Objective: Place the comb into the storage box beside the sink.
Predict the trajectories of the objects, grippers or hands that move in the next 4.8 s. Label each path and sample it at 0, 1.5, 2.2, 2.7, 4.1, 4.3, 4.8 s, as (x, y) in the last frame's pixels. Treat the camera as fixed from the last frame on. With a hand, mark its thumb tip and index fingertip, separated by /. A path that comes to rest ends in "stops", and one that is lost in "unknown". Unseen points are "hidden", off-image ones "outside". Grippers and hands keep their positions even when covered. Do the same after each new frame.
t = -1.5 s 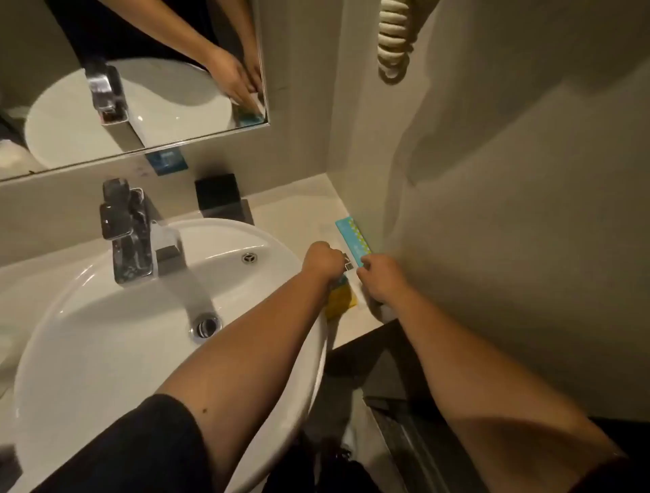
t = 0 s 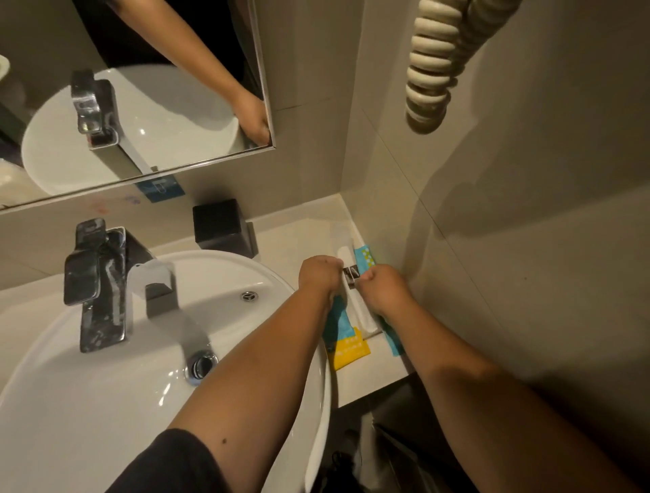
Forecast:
white wrapped comb with black label: (354, 286) (210, 197) (217, 209) (209, 206) stops
long teal toothbrush packet: (374, 290) (374, 290) (374, 290) (374, 290) (361, 301) (357, 287) (285, 208)
left hand: (339, 265)/(342, 263) (195, 209)/(208, 214) (201, 214)/(205, 217) (203, 217)/(197, 212) (356, 286)/(360, 290) (350, 273)/(353, 277) (270, 201)/(278, 201)
right hand: (362, 280)/(363, 289) (217, 208)/(218, 216) (225, 209)/(229, 213) (235, 203)/(240, 200) (366, 296)/(372, 308) (360, 286)/(361, 294) (292, 218)/(290, 225)

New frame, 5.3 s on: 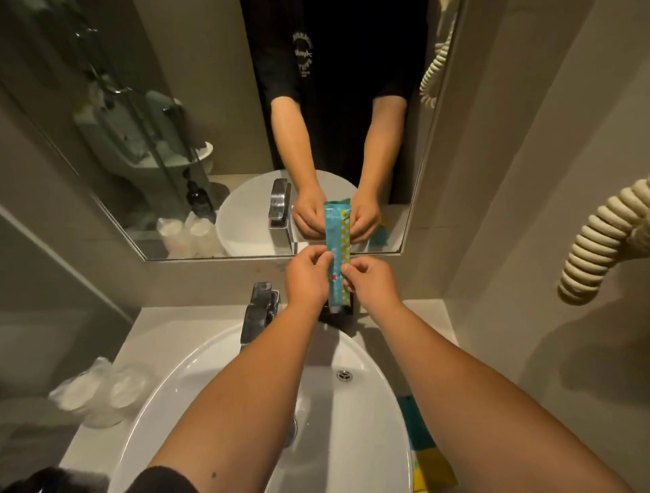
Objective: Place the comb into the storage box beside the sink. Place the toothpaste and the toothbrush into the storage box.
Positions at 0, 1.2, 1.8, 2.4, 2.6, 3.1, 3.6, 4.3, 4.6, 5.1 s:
long teal toothbrush packet: (338, 255) (338, 280) (343, 282) (341, 275) stops
small blue and yellow toothpaste sachet: (425, 447) (425, 447) (425, 447) (425, 447) (425, 447) (416, 437) (432, 469) (438, 454) (384, 328) (339, 290)
left hand: (329, 252)/(334, 254) (327, 285)/(332, 288) (328, 284)/(330, 287) (339, 348)/(335, 350) (340, 365)/(338, 359) (353, 369)/(350, 335) (353, 369)/(349, 336) (355, 368)/(352, 335) (352, 368)/(349, 339) (350, 369)/(348, 339)
right hand: (342, 268)/(340, 277) (344, 298)/(344, 298) (352, 296)/(355, 289) (400, 309)/(397, 312) (431, 353)/(426, 358) (414, 407)/(431, 407) (429, 458)/(429, 451) (433, 433)/(428, 426) (391, 318)/(386, 311) (348, 280)/(344, 271)

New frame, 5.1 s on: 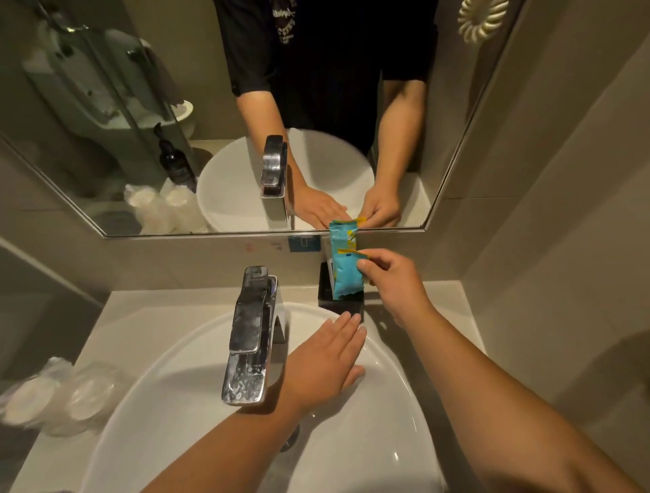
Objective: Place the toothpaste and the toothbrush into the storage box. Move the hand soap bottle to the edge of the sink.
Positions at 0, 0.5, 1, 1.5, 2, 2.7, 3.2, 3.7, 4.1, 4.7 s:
small blue and yellow toothpaste sachet: (348, 273) (347, 280) (341, 288) (344, 296) stops
left hand: (361, 364)/(357, 329) (361, 363)/(358, 327) (361, 363)/(358, 327) (361, 363)/(358, 327) (361, 365)/(357, 330) (358, 380)/(347, 337) outside/(244, 465) outside outside outside
right hand: (360, 262)/(355, 251) (358, 269)/(355, 262) (352, 281)/(348, 275) (355, 290)/(356, 283) (370, 293)/(370, 294) (387, 382)/(397, 336) outside/(295, 443) outside outside outside

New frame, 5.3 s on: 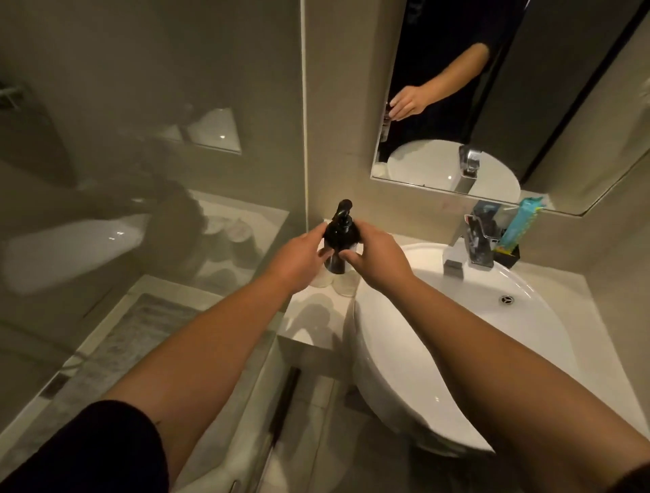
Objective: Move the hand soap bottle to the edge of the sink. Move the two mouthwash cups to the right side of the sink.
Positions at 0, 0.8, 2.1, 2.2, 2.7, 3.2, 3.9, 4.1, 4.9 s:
dark pump bottle of hand soap: (340, 237) (387, 206) (390, 220) stops
plastic-wrapped white cup: (345, 284) (345, 284) (345, 284) (345, 284) (345, 284) (345, 284) (351, 262) (350, 264) (379, 233)
left hand: (333, 246)/(334, 223) (381, 210)/(384, 198) (380, 220)/(380, 206) (380, 218)/(379, 203) (364, 212)/(363, 199) (354, 241)/(350, 226) (351, 268)/(344, 259) (352, 270)/(345, 262) (372, 238)/(371, 224)
right hand: (340, 252)/(346, 227) (388, 214)/(393, 199) (387, 226)/(398, 210) (387, 226)/(402, 208) (387, 226)/(403, 208) (371, 250)/(379, 229) (357, 271)/(359, 264) (355, 271)/(357, 263) (383, 239)/(384, 225)

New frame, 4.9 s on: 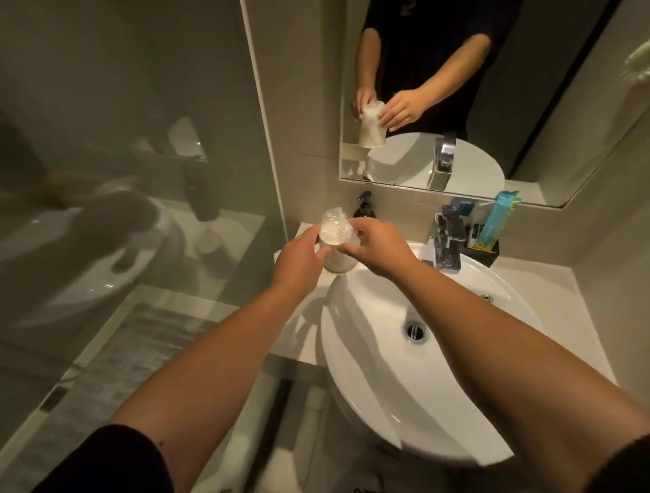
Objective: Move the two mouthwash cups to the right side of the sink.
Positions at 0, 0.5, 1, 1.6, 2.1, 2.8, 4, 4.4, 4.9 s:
plastic-wrapped white cup: (337, 240) (438, 304) (556, 300) (541, 260) (523, 258) stops
plastic-wrapped white cup: (279, 257) (279, 257) (279, 257) (279, 257) (279, 257) (279, 257) (279, 257) (279, 257) (290, 268)
left hand: (329, 247)/(329, 231) (435, 309)/(437, 286) (557, 301)/(560, 283) (543, 260)/(542, 247) (526, 261)/(525, 248) (525, 265)/(520, 245) (349, 303)/(336, 278) (278, 284)/(268, 263) (282, 270)/(286, 252)
right hand: (338, 247)/(341, 232) (438, 313)/(449, 295) (569, 309)/(571, 296) (550, 265)/(550, 253) (528, 264)/(530, 251) (541, 264)/(553, 243) (356, 312)/(356, 288) (291, 278)/(298, 255) (285, 270)/(291, 257)

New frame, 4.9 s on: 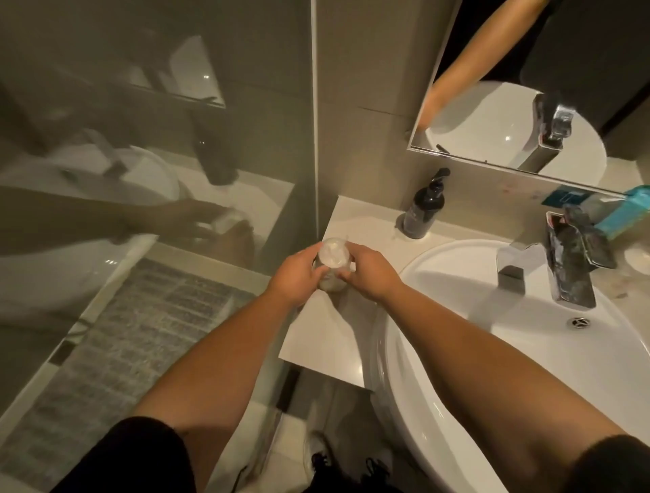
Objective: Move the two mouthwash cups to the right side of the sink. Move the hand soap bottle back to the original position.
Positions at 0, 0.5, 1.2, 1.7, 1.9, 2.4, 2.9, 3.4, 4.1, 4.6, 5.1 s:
plastic-wrapped white cup: (333, 262) (367, 237) outside outside outside outside stops
left hand: (325, 267)/(329, 243) (359, 246)/(366, 216) outside outside outside outside outside outside (534, 393)/(504, 359) (426, 290)/(410, 248) (410, 217)/(403, 188)
right hand: (331, 270)/(336, 250) (370, 250)/(374, 219) outside outside outside outside outside outside (584, 400)/(577, 354) (440, 301)/(449, 263) (424, 221)/(442, 202)

